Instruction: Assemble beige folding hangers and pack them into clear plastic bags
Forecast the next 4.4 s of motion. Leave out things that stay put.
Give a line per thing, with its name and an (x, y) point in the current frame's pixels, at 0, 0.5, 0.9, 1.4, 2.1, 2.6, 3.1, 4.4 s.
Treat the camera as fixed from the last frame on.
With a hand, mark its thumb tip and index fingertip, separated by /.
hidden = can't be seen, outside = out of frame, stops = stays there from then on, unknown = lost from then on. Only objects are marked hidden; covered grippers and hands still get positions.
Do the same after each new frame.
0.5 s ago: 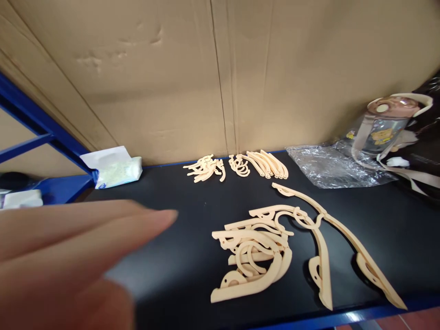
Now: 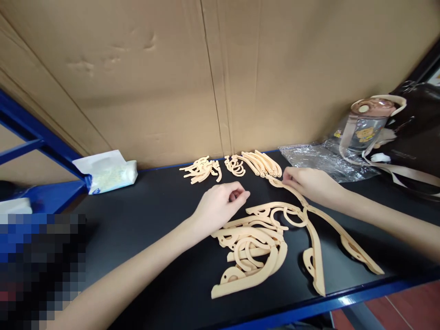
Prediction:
beige folding hanger: (313, 209) (310, 201) (301, 203) (310, 163) (234, 137) (234, 176) (225, 180) (284, 161)
left hand: (248, 192)/(242, 202) (267, 175)/(266, 186) (257, 171)/(246, 183) (223, 169)/(218, 179) (227, 156)/(233, 160) (241, 168)/(244, 173) (232, 163)/(243, 169) (245, 151)/(245, 156)
right hand: (285, 179)/(287, 184) (279, 177)/(280, 178) (266, 162)/(255, 160) (254, 146)/(261, 156) (262, 144)/(267, 139) (252, 166)/(246, 168) unknown

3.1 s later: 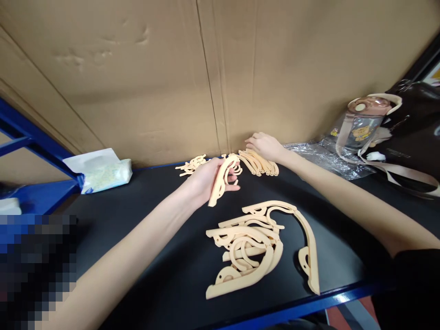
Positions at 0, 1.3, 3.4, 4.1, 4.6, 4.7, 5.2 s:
beige folding hanger: (222, 179) (281, 159) (263, 153) hidden hidden hidden hidden
beige folding hanger: (298, 217) (298, 217) (298, 217) (291, 216) (310, 199) (329, 206) (310, 180)
left hand: (229, 162)/(239, 168) (242, 150)/(243, 154) (210, 155)/(207, 155) (260, 194)/(255, 193) (266, 165)/(268, 174) (262, 165)/(263, 175) (215, 154)/(212, 157)

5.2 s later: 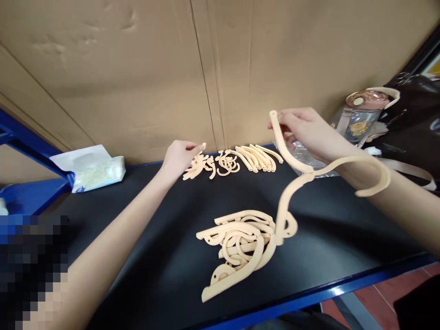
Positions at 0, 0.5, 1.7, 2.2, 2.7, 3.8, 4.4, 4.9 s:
beige folding hanger: (306, 176) (229, 157) (227, 180) (227, 170) (229, 157) (243, 151) (243, 158) (264, 165)
left hand: (210, 151)/(207, 154) (237, 158)/(235, 165) (247, 168)/(249, 176) (230, 157)/(239, 155) (224, 147)/(227, 150) (225, 145)/(222, 161) (235, 147)/(232, 165) (226, 148)/(222, 156)
right hand: (275, 118)/(273, 131) (266, 145)/(268, 144) (260, 135)/(260, 140) (265, 144)/(268, 147) (225, 166)/(225, 169) (242, 149)/(237, 149) (250, 153)/(245, 152) (263, 127)/(260, 132)

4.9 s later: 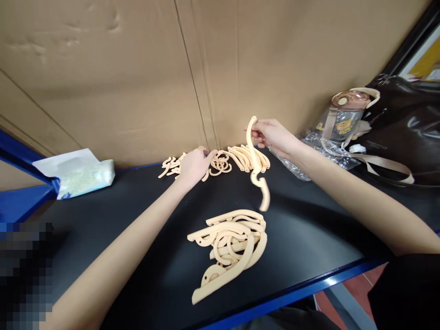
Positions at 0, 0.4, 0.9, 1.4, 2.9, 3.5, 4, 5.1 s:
beige folding hanger: (256, 165) (229, 146) (230, 168) hidden hidden hidden hidden hidden
beige folding hanger: (237, 254) (237, 254) (237, 254) (237, 254) (268, 195) (280, 192) (284, 172) (213, 164)
left hand: (217, 149)/(213, 157) (223, 151)/(224, 160) (231, 160)/(234, 169) (195, 153)/(190, 153) (221, 159)/(225, 175) (224, 157)/(228, 172) (227, 158)/(227, 173) (224, 158)/(225, 164)
right hand: (251, 127)/(249, 132) (252, 134)/(252, 133) (240, 158)/(235, 160) unknown

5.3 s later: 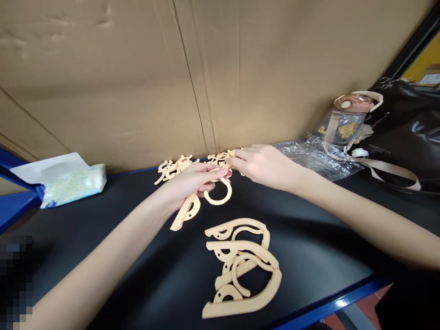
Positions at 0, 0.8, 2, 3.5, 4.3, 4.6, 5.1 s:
beige folding hanger: (210, 185) (213, 207) (225, 176) (308, 170) (236, 171) (262, 151) (262, 157)
small beige hanger clip: hidden hidden hidden hidden hidden (255, 184) (175, 167)
left hand: (233, 172)/(230, 181) (243, 191)/(223, 200) (227, 154)/(225, 168) (220, 155)/(218, 165) (239, 163)/(236, 179) (255, 186)/(248, 199) (183, 164)/(175, 168)
right hand: (238, 165)/(236, 168) (249, 162)/(255, 170) (224, 167)/(231, 177) (253, 133)/(249, 144) (242, 163)/(241, 165) (253, 143)/(253, 151) (252, 150)/(254, 152)

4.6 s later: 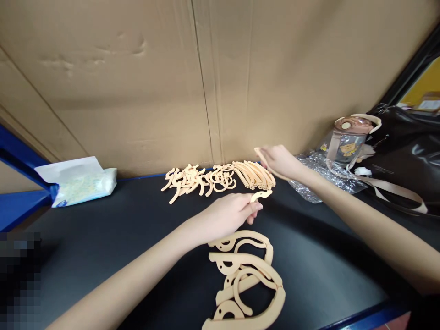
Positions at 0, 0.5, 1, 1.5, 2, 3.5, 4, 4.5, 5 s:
beige folding hanger: (253, 249) (253, 249) (252, 243) (249, 196) (286, 207) (224, 181) (228, 173) (228, 189) (227, 190)
small beige hanger clip: (260, 195) (183, 174) hidden hidden hidden hidden hidden hidden hidden
left hand: (260, 197)/(252, 209) (191, 172)/(183, 175) (216, 172)/(204, 183) (232, 170)/(231, 175) (235, 167)/(236, 181) (236, 176)/(231, 179) (235, 182)/(242, 174) (238, 197)/(244, 188) (234, 159)/(230, 178)
right hand: (258, 156)/(258, 163) (257, 163)/(258, 164) (233, 235)/(234, 233) (239, 173)/(235, 167) (252, 172)/(246, 173) (244, 172)/(246, 177) (242, 167)/(239, 169) (261, 151)/(254, 158) (257, 160)/(262, 161)

